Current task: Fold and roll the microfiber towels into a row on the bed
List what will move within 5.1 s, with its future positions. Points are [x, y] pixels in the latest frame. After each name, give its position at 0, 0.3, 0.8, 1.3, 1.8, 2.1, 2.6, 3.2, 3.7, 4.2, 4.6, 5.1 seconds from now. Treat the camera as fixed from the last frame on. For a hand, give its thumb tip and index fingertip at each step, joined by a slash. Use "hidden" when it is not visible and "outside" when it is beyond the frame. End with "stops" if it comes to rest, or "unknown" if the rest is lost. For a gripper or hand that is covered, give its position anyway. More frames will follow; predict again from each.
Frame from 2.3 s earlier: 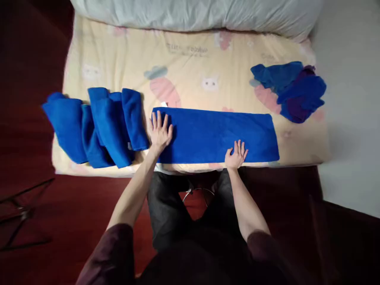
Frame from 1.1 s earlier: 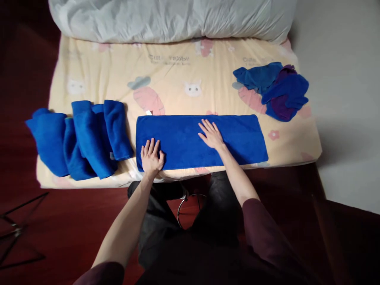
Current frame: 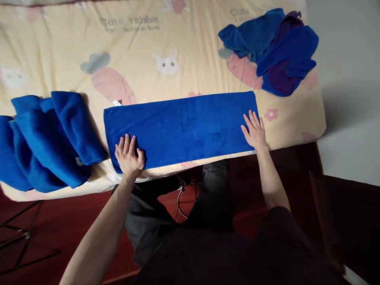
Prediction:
left hand: [141, 149]/[135, 136] [140, 153]/[132, 141] [137, 190]/[124, 181] [134, 196]/[119, 188] [133, 197]/[118, 189] unknown
right hand: [242, 124]/[243, 112] [259, 129]/[264, 118] [253, 183]/[253, 174] [208, 193]/[217, 178] [209, 191]/[216, 177] [206, 194]/[206, 181] [203, 194]/[202, 187] [186, 192]/[182, 181] [198, 169]/[190, 165] [192, 156]/[189, 156] [193, 156]/[191, 155] [196, 158]/[191, 159]

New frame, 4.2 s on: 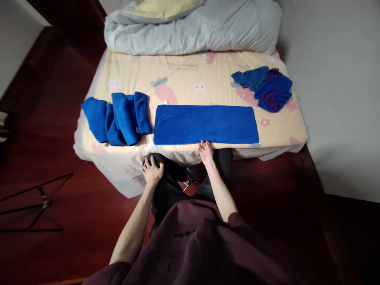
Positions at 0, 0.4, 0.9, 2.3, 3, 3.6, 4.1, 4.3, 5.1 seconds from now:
left hand: [161, 163]/[151, 156] [162, 162]/[151, 156] [162, 162]/[151, 156] [209, 110]/[209, 106] [211, 102]/[209, 101] [209, 104]/[209, 104] [210, 101]/[209, 101] [209, 104]/[208, 104] [207, 101]/[209, 102]
right hand: [207, 141]/[205, 141] [208, 142]/[206, 141] [210, 143]/[207, 143] [208, 144]/[206, 141] [208, 144]/[207, 143] [210, 140]/[209, 149] [207, 144]/[202, 153] [206, 143]/[203, 151] [211, 141]/[211, 144]

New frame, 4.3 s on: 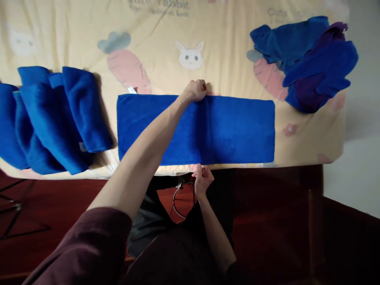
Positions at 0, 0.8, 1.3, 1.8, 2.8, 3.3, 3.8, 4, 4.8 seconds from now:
blue microfiber towel: [201, 130] [202, 128] [204, 142] hidden hidden [142, 198] [162, 119] [178, 136] [183, 140]
left hand: [207, 92]/[206, 91] [204, 89]/[207, 91] [192, 50]/[189, 47] unknown
right hand: [199, 164]/[194, 173] [206, 163]/[207, 161] [254, 179]/[255, 170] unknown

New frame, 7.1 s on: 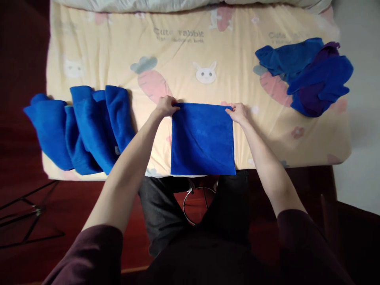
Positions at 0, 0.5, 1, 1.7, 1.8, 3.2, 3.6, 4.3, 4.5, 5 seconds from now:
blue microfiber towel: [202, 139] [204, 124] [204, 127] [204, 132] stops
right hand: [225, 111]/[228, 110] [226, 89]/[227, 87] [237, 150]/[239, 149] [233, 158]/[238, 155] [236, 159]/[236, 156] [213, 134]/[215, 120] [217, 108]/[221, 96] [221, 144]/[226, 131] [224, 156]/[229, 143] [232, 169]/[233, 161]

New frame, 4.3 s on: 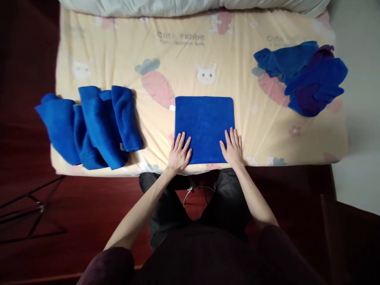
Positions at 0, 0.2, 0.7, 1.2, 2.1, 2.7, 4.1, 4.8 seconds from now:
left hand: [191, 150]/[190, 136] [187, 164]/[184, 150] [183, 182]/[184, 170] [178, 165]/[185, 156] [179, 154]/[182, 151] [177, 157]/[174, 163] [176, 155]/[174, 162] [173, 155]/[175, 158]
right hand: [221, 141]/[226, 130] [224, 153]/[229, 141] [231, 166]/[232, 158] [234, 163]/[233, 156] [232, 156]/[227, 151] [233, 155]/[230, 155] [235, 154]/[235, 153] [235, 155]/[234, 154]

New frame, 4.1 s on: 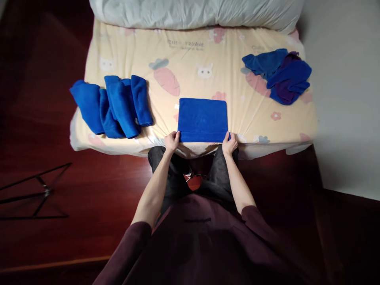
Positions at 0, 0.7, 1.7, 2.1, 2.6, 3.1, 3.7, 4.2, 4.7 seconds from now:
left hand: [180, 131]/[178, 139] [178, 132]/[179, 136] [176, 131]/[176, 133] [188, 144]/[191, 134] [184, 140]/[192, 132] [179, 140]/[181, 135] [176, 135]/[176, 136] stops
right hand: [228, 133]/[228, 134] [228, 132]/[228, 134] [234, 131]/[233, 133] [217, 144]/[216, 136] [222, 140]/[217, 134] [223, 141]/[223, 136] [226, 135]/[226, 138] stops

